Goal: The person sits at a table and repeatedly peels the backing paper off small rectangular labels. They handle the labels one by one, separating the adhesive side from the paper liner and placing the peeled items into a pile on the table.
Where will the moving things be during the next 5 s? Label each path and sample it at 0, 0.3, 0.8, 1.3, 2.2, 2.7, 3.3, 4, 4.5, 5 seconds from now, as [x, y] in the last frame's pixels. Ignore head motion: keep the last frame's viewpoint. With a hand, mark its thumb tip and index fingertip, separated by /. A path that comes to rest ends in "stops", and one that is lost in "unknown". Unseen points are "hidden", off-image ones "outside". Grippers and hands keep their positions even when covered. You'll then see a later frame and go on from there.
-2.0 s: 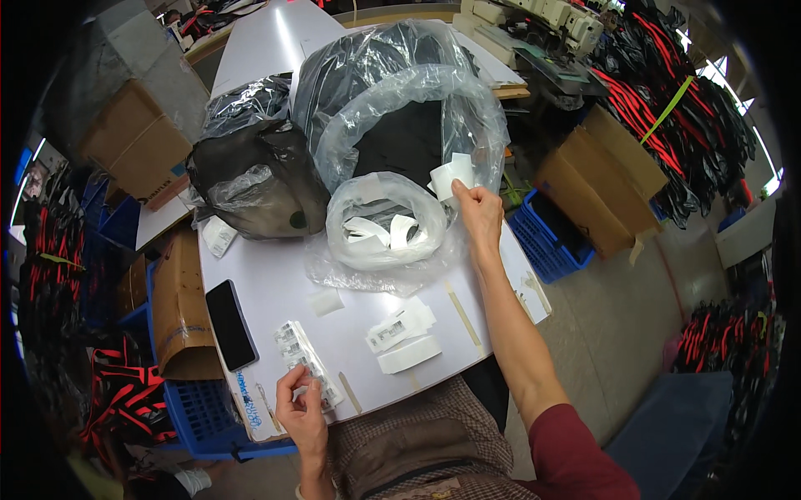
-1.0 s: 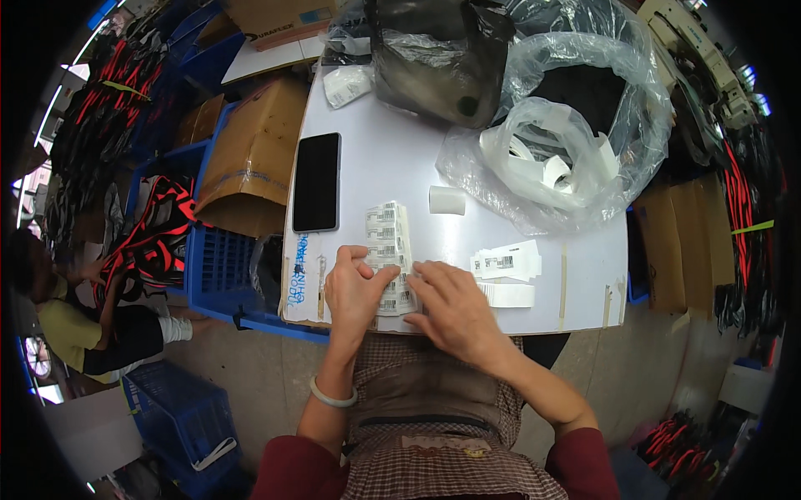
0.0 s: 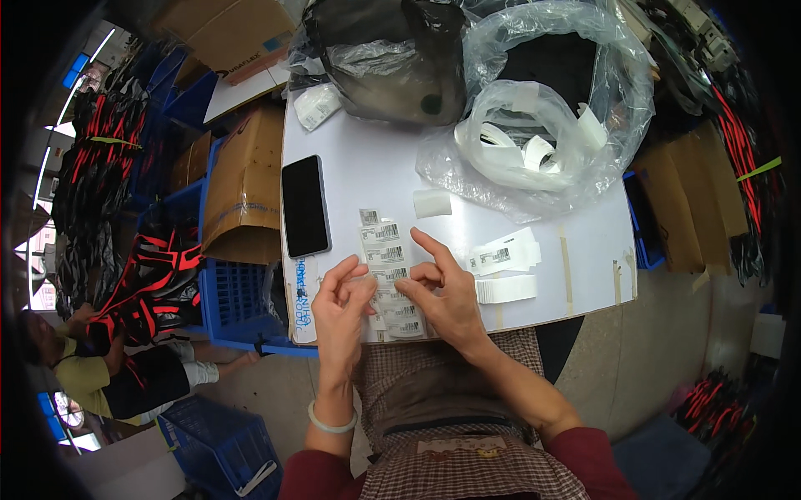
barcode label sheet: [392, 278] [408, 273] [442, 339] [475, 347] [460, 333] hidden hidden hidden [458, 324] [457, 325]
small barcode sticker: hidden hidden [452, 308] [483, 341] [527, 282] [520, 253] [531, 244] [513, 280] [493, 293] [491, 292]
left hand: [367, 275]/[354, 259] [362, 272]/[354, 256] [448, 325]/[454, 315] [471, 348]/[465, 343] [475, 310]/[468, 312] [487, 295]/[463, 308] [480, 297]/[460, 309] [477, 295]/[462, 304] stops
right hand: [400, 280]/[411, 240] [407, 277]/[413, 252] [463, 299]/[465, 292] [481, 331]/[482, 347] [542, 285]/[545, 286] [524, 288]/[531, 255] [520, 292]/[538, 252] [525, 296]/[530, 282] [508, 289]/[512, 292] [508, 289]/[511, 294]

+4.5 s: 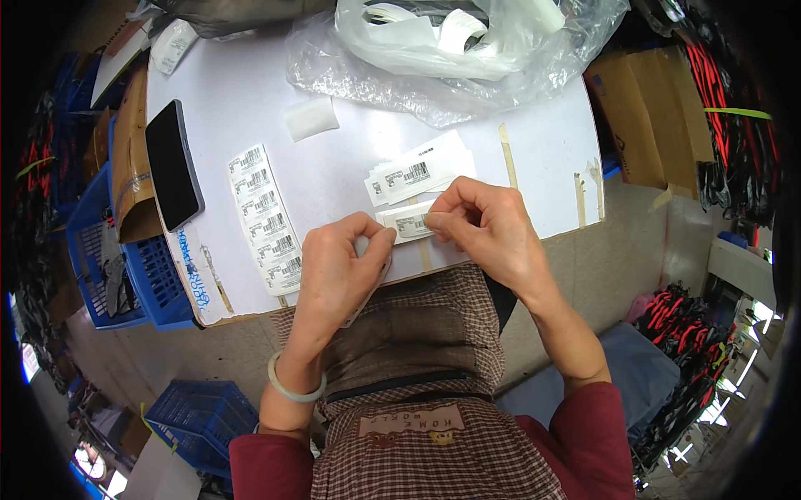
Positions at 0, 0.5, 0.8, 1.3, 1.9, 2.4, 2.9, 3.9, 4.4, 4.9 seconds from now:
barcode label sheet: [370, 275] [372, 275] [371, 274] [359, 259] [343, 240] [369, 321] [384, 329] [373, 267] [369, 281] [370, 286]
small barcode sticker: [414, 225] [412, 224] [412, 224] [415, 224] [404, 178] stops
small barcode sticker: hidden hidden hidden hidden hidden [370, 277] [378, 283] [416, 225] stops
white rectangular tag: [417, 222] [417, 222] [417, 222] [418, 220] [409, 176] stops
left hand: [390, 232]/[383, 243] [390, 231]/[384, 242] [389, 230]/[385, 241] [402, 223]/[378, 248] [382, 185]/[357, 204] [385, 282]/[382, 253] [391, 297]/[382, 279] [389, 232]/[380, 244] [391, 230]/[381, 244] [408, 223]/[382, 243]
right hand: [434, 218]/[441, 221] [434, 217]/[440, 222] [435, 217]/[439, 221] [435, 216]/[440, 219] [419, 169]/[446, 160] [409, 272]/[412, 259] [416, 286]/[419, 261] [436, 217]/[442, 220] [436, 216]/[448, 218] [441, 212]/[449, 217]

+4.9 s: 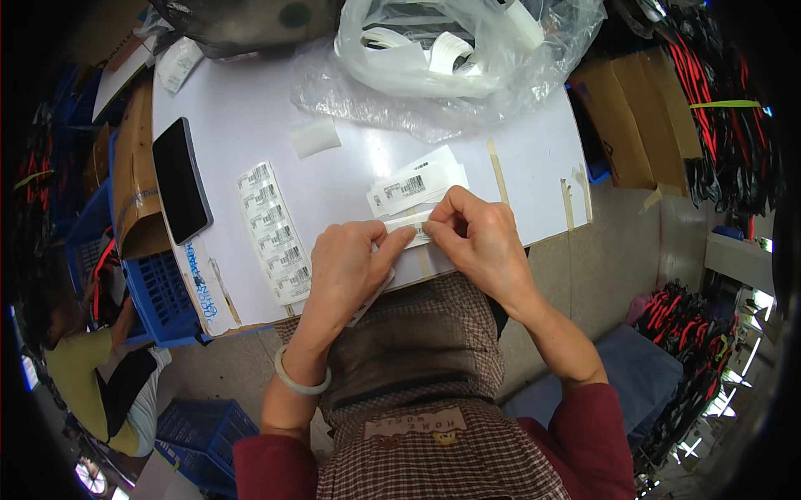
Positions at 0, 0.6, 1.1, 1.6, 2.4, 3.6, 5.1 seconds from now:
barcode label sheet: [373, 294] [349, 244] [376, 292] [364, 297] [371, 287] [376, 285] [335, 236]
small barcode sticker: [414, 231] [410, 207] [405, 186] [405, 186] [405, 186] hidden hidden
small barcode sticker: hidden hidden [372, 255] [428, 231] [415, 230] [408, 191] [408, 191]
small barcode sticker: hidden hidden hidden hidden hidden [368, 255] [379, 194]
white rectangular tag: [416, 227] [399, 197] [412, 185] [412, 185] [412, 185] hidden hidden
left hand: [406, 233]/[382, 253] [383, 191]/[357, 207] [389, 270]/[390, 231] [382, 260]/[377, 257] [395, 241]/[387, 265] [384, 268]/[389, 233] [403, 261]/[379, 245]
right hand: [436, 221]/[445, 225] [412, 177]/[439, 169] [400, 261]/[403, 248] [449, 226]/[453, 226] [434, 225]/[442, 226] [401, 269]/[402, 243] [445, 236]/[406, 195]

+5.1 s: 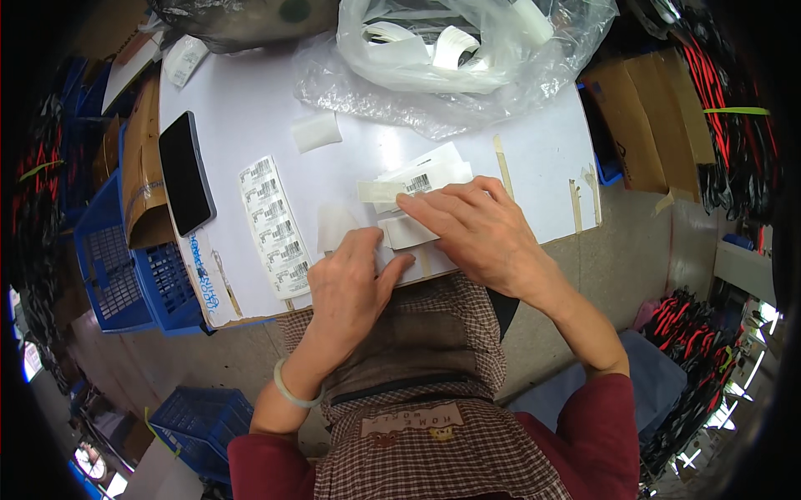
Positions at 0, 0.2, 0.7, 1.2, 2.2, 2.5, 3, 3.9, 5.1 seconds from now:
barcode label sheet: [335, 232] [334, 235] [349, 266] [375, 273] [356, 253] [350, 247] [391, 319] [375, 264] [363, 237]
small barcode sticker: [380, 191] [413, 172] [427, 184] [417, 232] [404, 198] [401, 188] [407, 190] [407, 190] hidden
small barcode sticker: hidden hidden hidden hidden hidden hidden [395, 291] [421, 231] [405, 185]
white rectangular tag: [411, 230] [411, 230] [411, 230] [411, 230] [401, 200] [409, 189] [414, 188] [414, 188] hidden
white rectangular tag: hidden hidden hidden hidden [422, 226] [422, 226] [422, 226] [422, 226] [409, 185]
left hand: [404, 259]/[379, 242] [405, 260]/[379, 240] [387, 251]/[370, 253] [396, 236]/[383, 249] [389, 196]/[358, 215] [368, 188]/[368, 207] [393, 302]/[392, 288] [398, 236]/[384, 255] [371, 193]/[368, 208]
right hand: [447, 235]/[407, 193] [466, 236]/[431, 184] [468, 241]/[452, 198] [434, 227]/[446, 228] [408, 183]/[427, 174] [426, 202]/[443, 182] [420, 291]/[425, 277] [437, 222]/[445, 224] [416, 193]/[435, 182]

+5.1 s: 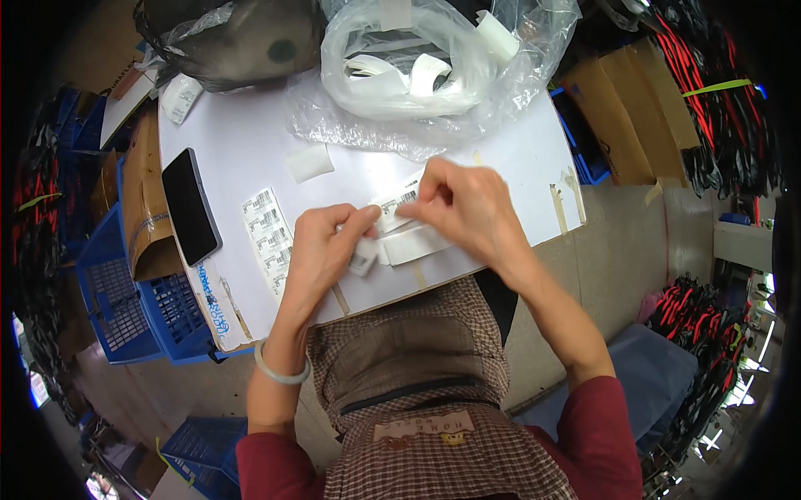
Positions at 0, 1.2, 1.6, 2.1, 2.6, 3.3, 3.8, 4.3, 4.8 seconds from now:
barcode label sheet: [363, 256] [310, 268] [310, 267] [334, 250] [363, 229] [503, 35] [502, 21] [509, 35] [509, 35]
barcode label sheet: [272, 246] [272, 246] [272, 246] [272, 246] [272, 246] [272, 246] [264, 260] [226, 270] [321, 355]
small barcode sticker: hidden [416, 246] [414, 246] [414, 214] [402, 198] stops
white rectangular tag: [417, 244] [417, 244] [417, 244] [418, 214] [409, 197] stops
left hand: [368, 215]/[365, 229] [393, 250]/[386, 269] [393, 254]/[384, 270] [382, 229]/[364, 257] [376, 225]/[381, 226] [294, 267]/[248, 252] [282, 261]/[271, 268] [276, 266]/[271, 272] [343, 298]/[350, 284]
right hand: [408, 211]/[425, 200] [430, 237]/[435, 238] [431, 237]/[436, 238] [427, 209]/[435, 209] [420, 218]/[430, 228] [514, 48]/[514, 42] [527, 39]/[541, 32] [327, 267]/[327, 248] [368, 288]/[371, 275]

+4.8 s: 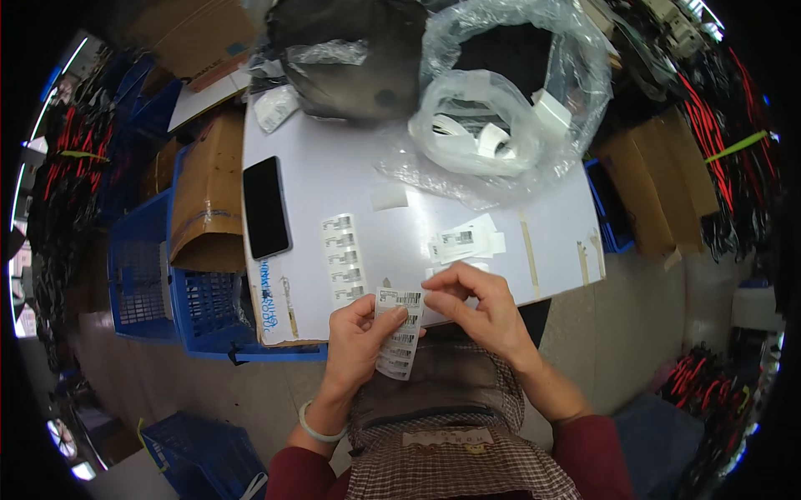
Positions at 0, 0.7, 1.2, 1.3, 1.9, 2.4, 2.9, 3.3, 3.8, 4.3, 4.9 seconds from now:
barcode label sheet: [397, 332] [455, 336] [456, 334] [451, 331] [456, 333] [441, 338] [451, 337] [451, 329] [419, 312] [429, 287] [417, 299]
small barcode sticker: [399, 297] [452, 344] [455, 338] [449, 331] [456, 342] [451, 340] [456, 346] [453, 329] [484, 271] [448, 251] [495, 238]
left hand: [399, 310]/[405, 301] [443, 349]/[437, 341] [445, 348]/[436, 340] [444, 344]/[434, 338] [448, 350]/[440, 343] [447, 347]/[441, 342] [447, 353]/[443, 347] [449, 339]/[446, 317] [422, 312]/[422, 308] [445, 305]/[424, 289] [436, 299]/[423, 303]
right hand: [425, 303]/[426, 295] [459, 331]/[457, 337] [459, 327]/[457, 334] [461, 324]/[458, 330] [464, 333]/[462, 338] [461, 333]/[457, 338] [458, 334]/[457, 344] [466, 317]/[465, 314] [491, 286]/[496, 276] [484, 296]/[467, 251] [494, 289]/[490, 258]

